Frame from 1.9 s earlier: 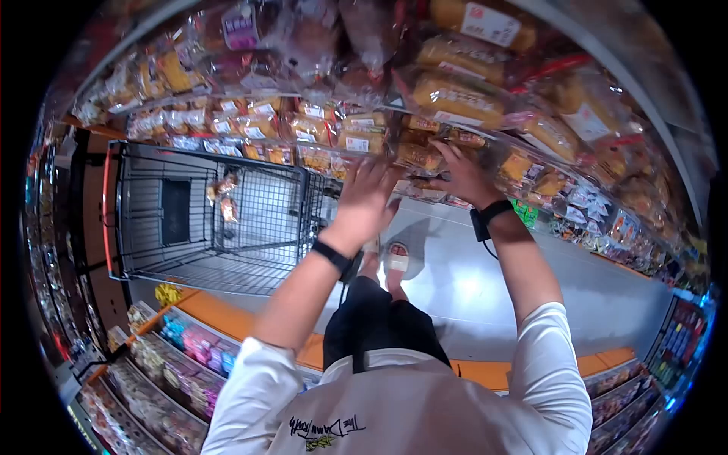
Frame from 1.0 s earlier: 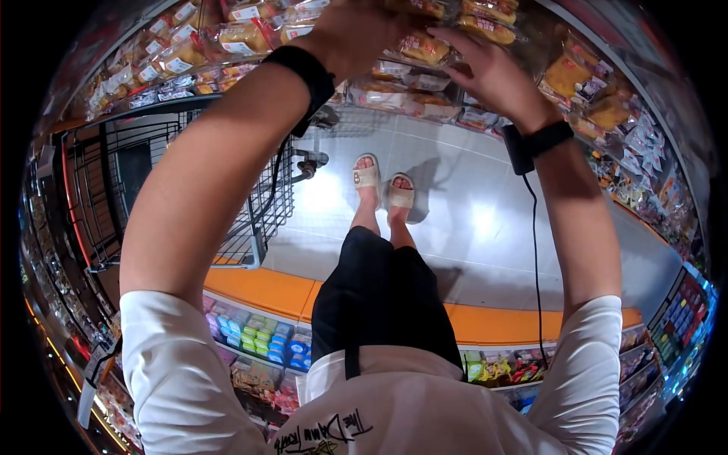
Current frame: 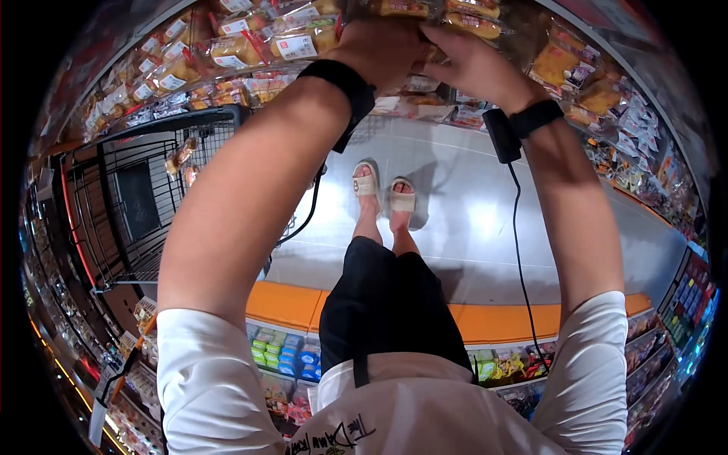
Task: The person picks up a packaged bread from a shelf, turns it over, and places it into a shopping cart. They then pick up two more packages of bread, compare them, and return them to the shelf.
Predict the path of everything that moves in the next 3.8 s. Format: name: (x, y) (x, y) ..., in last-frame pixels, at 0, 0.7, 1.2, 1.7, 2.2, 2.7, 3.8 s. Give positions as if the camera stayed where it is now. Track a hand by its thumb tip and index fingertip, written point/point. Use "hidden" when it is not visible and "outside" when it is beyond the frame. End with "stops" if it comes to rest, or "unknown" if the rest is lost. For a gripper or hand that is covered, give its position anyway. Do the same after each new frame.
clear-wrapped yellow bread with red label: (172, 166) (172, 166) (172, 166) (172, 166) (165, 170) (48, 265) outside
left hand: (395, 59)/(408, 48) (271, 300)/(245, 264) (156, 312)/(160, 308) (159, 188)/(168, 183) (170, 180)/(173, 176) (65, 278)/(66, 288) (115, 420)/(145, 410)
right hand: (426, 67)/(421, 25) (477, 274)/(486, 225) (210, 316)/(212, 311) (156, 226)/(159, 228) (151, 223)/(155, 222) (96, 297)/(91, 227) outside

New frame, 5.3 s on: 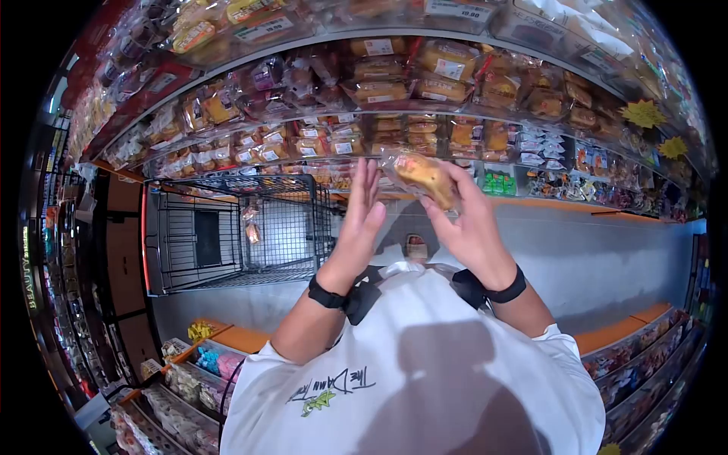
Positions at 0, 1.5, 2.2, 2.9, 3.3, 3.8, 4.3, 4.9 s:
clear-wrapped yellow bread with red label: (422, 179) (306, 234) (417, 198) (399, 186) (376, 170) (382, 177) (403, 165) (418, 168)
left hand: (383, 203)/(360, 159) (262, 221)/(268, 191) (395, 191)/(367, 154) (376, 171)/(364, 149) (344, 150)/(347, 132) (359, 161)/(371, 164) (384, 140)/(414, 148) (389, 146)/(407, 164)
right hand: (428, 204)/(440, 164) (325, 227)/(332, 202) (451, 178)/(430, 171) (431, 163)/(415, 159) (402, 149)/(394, 147) (398, 168)/(395, 163) (400, 176)/(411, 154) (433, 170)/(440, 161)

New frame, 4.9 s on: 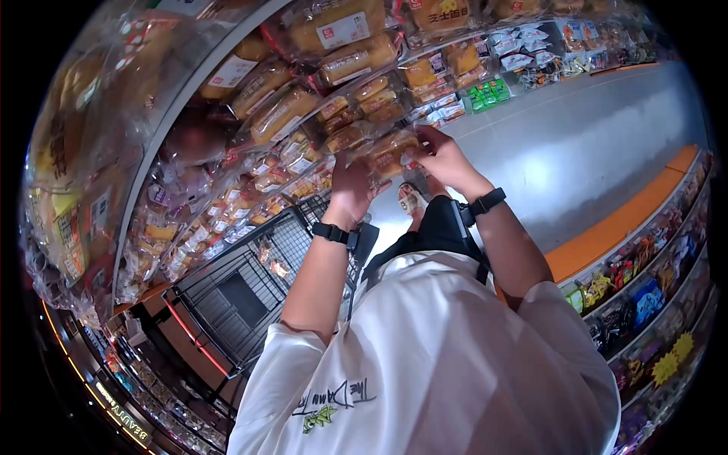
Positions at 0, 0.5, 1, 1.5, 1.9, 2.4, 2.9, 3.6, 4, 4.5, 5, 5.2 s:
clear-wrapped yellow bread with red label: (389, 152) (409, 107) (386, 113) (381, 113) (384, 111) (386, 115) (390, 114) (395, 118) (385, 120) stops
left hand: (342, 149)/(375, 151) (393, 122)/(386, 107) (374, 137)/(362, 117) (369, 134)/(362, 119) (371, 134)/(362, 114) (369, 133)/(365, 113) (385, 150)/(373, 117) (393, 136)/(375, 103) (415, 189)/(411, 178) (355, 165)/(357, 158) (297, 210)/(310, 217) (213, 404)/(266, 440)
right hand: (408, 152)/(411, 131) (431, 116)/(441, 88) (400, 114)/(403, 96) (395, 111)/(396, 101) (404, 112)/(405, 105) (398, 119)/(404, 122) (437, 150)/(440, 139) (468, 136)/(461, 131) (457, 138)/(452, 136) (397, 143)/(403, 142) (446, 184)/(448, 184) (447, 200)/(448, 200)

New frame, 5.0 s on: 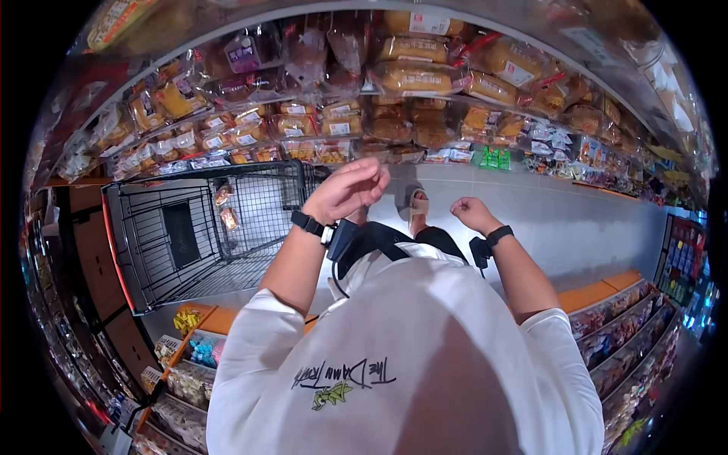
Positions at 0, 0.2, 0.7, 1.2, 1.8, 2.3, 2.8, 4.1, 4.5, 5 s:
clear-wrapped yellow bread with red label: (430, 136) (430, 136) (430, 136) (430, 136) (430, 136) (430, 136) (439, 134) (413, 54) (425, 45) (428, 42)
left hand: (371, 162)/(377, 175) (268, 353)/(367, 406) outside outside outside (418, 221)/(417, 220) (428, 160)/(438, 130) (419, 80)/(418, 60) (423, 64)/(424, 45) (427, 61)/(427, 47)
right hand: (452, 210)/(452, 210) (449, 222)/(447, 223) (465, 257)/(461, 255) (479, 263)/(474, 259) (472, 228)/(467, 225) (449, 192)/(444, 192) (452, 152)/(465, 137) (418, 90)/(425, 78) (432, 77)/(451, 67) (432, 69)/(444, 62)

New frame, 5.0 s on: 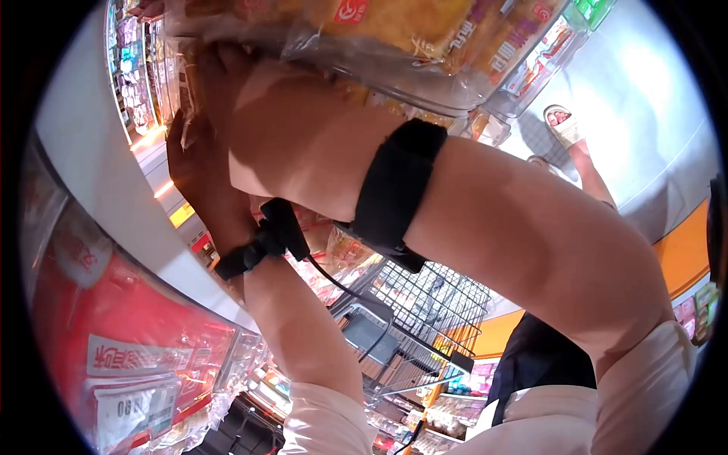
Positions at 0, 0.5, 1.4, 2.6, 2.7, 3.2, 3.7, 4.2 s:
clear-wrapped yellow bread with red label: (191, 91) (240, 144) (347, 250) (221, 176) (216, 171) (213, 169) hidden hidden
left hand: (211, 120)/(192, 108) (217, 154)/(207, 148) (341, 292)/(294, 291) (193, 204)/(206, 170) (199, 197)/(208, 164) (201, 198)/(207, 166) (210, 202)/(219, 172) (361, 283)/(372, 275)
right hand: (217, 128)/(212, 74) (267, 184)/(257, 135) (365, 239)/(349, 224) (235, 180)/(223, 142) (234, 181)/(219, 140) (236, 185)/(215, 159) (254, 208)/(234, 170) (454, 306)/(438, 295)

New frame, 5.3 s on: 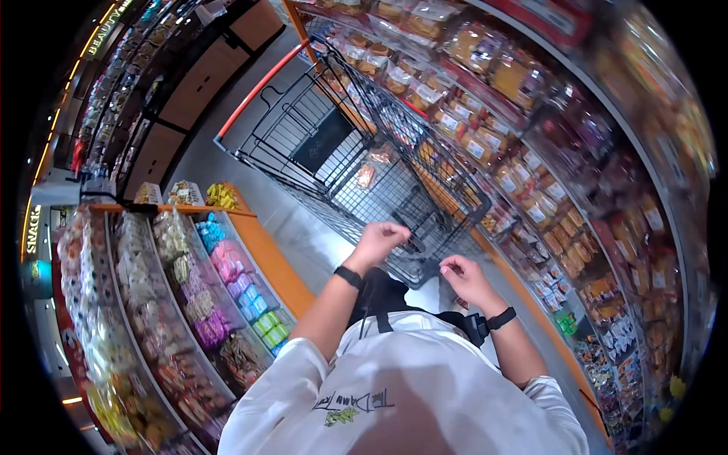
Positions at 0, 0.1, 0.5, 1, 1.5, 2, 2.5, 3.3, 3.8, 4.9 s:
clear-wrapped yellow bread with red label: (366, 176) (366, 176) (365, 170) (357, 183) (346, 153) (374, 175) (463, 261) (496, 304) (572, 331) (541, 302)
clear-wrapped yellow bread with red label: (382, 156) (382, 156) (382, 156) (382, 156) (380, 165) (412, 196) (507, 272) (528, 295) (591, 324) (576, 316)
left hand: (407, 234)/(407, 236) (373, 179)/(373, 185) (373, 173)/(361, 176) (366, 178)/(359, 190) (348, 147)/(351, 151) (377, 191)/(382, 172) (465, 259)/(472, 250) (496, 311)/(508, 284) (573, 337)/(574, 311) (541, 300)/(549, 283)
right hand: (444, 268)/(443, 265) (417, 238)/(418, 236) (385, 225)/(390, 224) (385, 164)/(390, 163) (369, 171)/(379, 163) (403, 190)/(416, 181) (502, 284)/(518, 251) (522, 317)/(553, 283) (592, 355)/(603, 320) (583, 351)/(591, 324)

